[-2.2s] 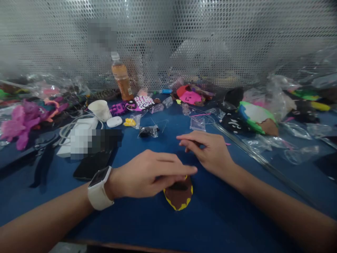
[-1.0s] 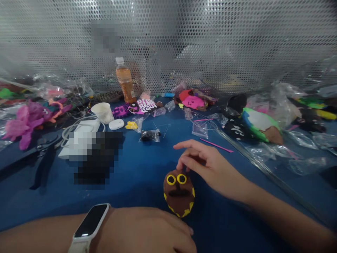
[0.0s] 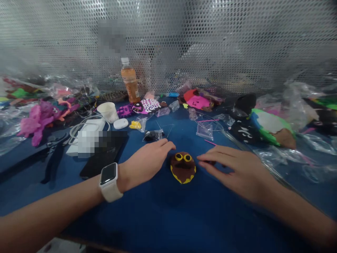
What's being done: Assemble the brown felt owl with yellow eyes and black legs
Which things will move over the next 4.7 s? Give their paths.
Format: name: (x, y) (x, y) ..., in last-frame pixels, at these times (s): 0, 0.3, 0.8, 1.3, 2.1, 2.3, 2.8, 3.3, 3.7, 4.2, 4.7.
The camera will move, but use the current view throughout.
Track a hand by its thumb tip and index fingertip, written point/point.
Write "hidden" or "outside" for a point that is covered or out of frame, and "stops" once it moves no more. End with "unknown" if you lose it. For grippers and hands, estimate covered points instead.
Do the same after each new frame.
left hand: (162, 155)/(173, 154) (166, 157)/(174, 156) (173, 164)/(176, 162) (173, 170)/(177, 164) (174, 172)/(179, 167) (174, 174)/(176, 175) (177, 179)/(173, 175) (174, 173)/(181, 168) (175, 177)/(173, 174) (185, 190)/(187, 188) (182, 184)/(189, 179)
right hand: (201, 163)/(196, 162) (196, 173)/(195, 175) (193, 176)/(194, 177) (196, 172)/(190, 171) (198, 181)/(194, 183) (197, 181)/(189, 180) (198, 186)/(198, 184) (198, 179)/(193, 179) (197, 181)/(200, 184) (190, 196)/(191, 190) (194, 184)/(190, 178)

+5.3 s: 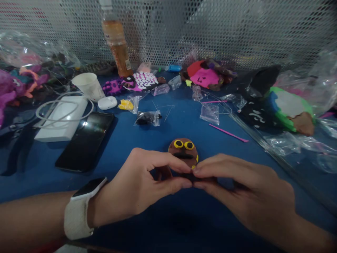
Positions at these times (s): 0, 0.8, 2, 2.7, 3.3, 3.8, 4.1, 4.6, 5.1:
left hand: (191, 185)/(193, 177) (184, 168)/(193, 162) (175, 163)/(187, 156) (174, 166)/(182, 164) (174, 167)/(179, 167) (180, 176)/(179, 170) (180, 175)/(181, 170) (179, 173)/(183, 169) (177, 172)/(184, 164)
right hand: (196, 177)/(195, 177) (213, 161)/(207, 153) (208, 163)/(193, 161) (201, 171)/(195, 173) (205, 169)/(197, 173) (201, 174)/(199, 177) (204, 172)/(198, 177) (204, 176)/(198, 176) (209, 170)/(197, 171)

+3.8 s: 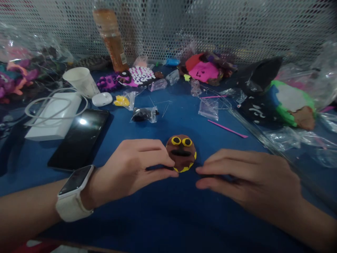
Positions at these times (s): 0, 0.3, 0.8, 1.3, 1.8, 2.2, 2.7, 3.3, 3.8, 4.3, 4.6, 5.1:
small black clay leg piece: hidden hidden hidden hidden (206, 157) (204, 156) (204, 156) (206, 160) (203, 162) (199, 159) hidden hidden
left hand: (177, 174)/(176, 167) (176, 173)/(178, 168) (175, 171)/(180, 167) (174, 169)/(181, 162) (170, 158)/(183, 148) (172, 160)/(181, 152) (171, 161)/(184, 151) (172, 164)/(185, 160) (171, 159)/(183, 157) (171, 155)/(181, 153) (170, 156)/(178, 153) (169, 157)/(180, 149)
right hand: (198, 172)/(197, 175) (202, 169)/(196, 175) (201, 173)/(195, 174) (206, 168)/(195, 168) (213, 155)/(200, 154) (210, 153)/(199, 155) (209, 153)/(200, 153) (208, 154)/(199, 157) (206, 158)/(197, 160) (204, 157)/(193, 158) (201, 159)/(191, 156) (201, 158)/(194, 156)

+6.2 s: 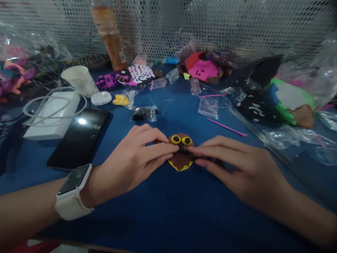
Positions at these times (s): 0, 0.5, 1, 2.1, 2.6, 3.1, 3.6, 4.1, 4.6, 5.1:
small black clay leg piece: hidden hidden hidden (172, 142) (170, 154) (166, 157) (165, 153) (167, 153) (165, 152) (163, 151)
small black clay leg piece: hidden (205, 155) (214, 149) (207, 150) (204, 148) (205, 145) (204, 147) stops
left hand: (168, 154)/(179, 150) (172, 155)/(174, 151) (171, 142)/(177, 139) (171, 144)/(176, 139) (170, 159)/(181, 152) (169, 157)/(164, 161) (166, 154)/(166, 156) (167, 153)/(169, 154) (166, 150)/(168, 150) (165, 145)/(165, 146)
right hand: (200, 159)/(188, 151) (202, 155)/(194, 153) (210, 148)/(200, 146) (204, 151)/(197, 144) (210, 153)/(198, 145) (209, 151)/(202, 143) (209, 152)/(204, 144) (208, 153)/(207, 146) (208, 153)/(207, 145) (210, 154)/(208, 149)

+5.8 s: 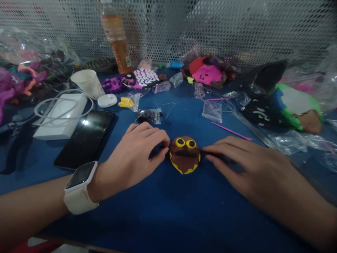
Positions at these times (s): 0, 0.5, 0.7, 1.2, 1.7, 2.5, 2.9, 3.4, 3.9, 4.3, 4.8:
large dark shears: (16, 135) (16, 135) (16, 135) (16, 135) (16, 135) (16, 135) (16, 135) (16, 135) (3, 135) outside (151, 123)
left hand: (165, 146)/(165, 149) (166, 149)/(167, 147) (166, 149)/(170, 147) (168, 149)/(169, 151) (169, 151)/(171, 152) (163, 148)/(174, 146) (161, 149)/(170, 141) outside (4, 132)/outside outside (212, 164)/(237, 147)
right hand: (212, 156)/(203, 150) (213, 153)/(204, 149) (211, 153)/(202, 149) (210, 154)/(204, 152) (209, 155)/(204, 153) (208, 156)/(201, 155) (214, 155)/(204, 154) (220, 153)/(209, 154) (218, 150)/(208, 152) (223, 150)/(210, 144) (210, 154)/(211, 131)

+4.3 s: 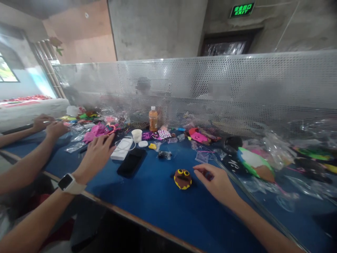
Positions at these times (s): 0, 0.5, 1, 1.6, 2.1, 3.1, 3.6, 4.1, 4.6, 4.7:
large dark shears: (100, 144) (168, 154) (187, 163) (207, 147) hidden (286, 171) hidden hidden hidden hidden
left hand: (116, 147)/(115, 136) (190, 174)/(199, 168) (190, 173)/(197, 170) (187, 169)/(196, 164) (184, 169)/(191, 164) (172, 162)/(176, 165) (171, 167)/(176, 168) (172, 171)/(179, 170) (176, 176)/(181, 175) (175, 172)/(180, 175)
right hand: (196, 171)/(193, 171) (194, 176)/(192, 163) (194, 173)/(196, 172) (210, 157)/(209, 161) unknown

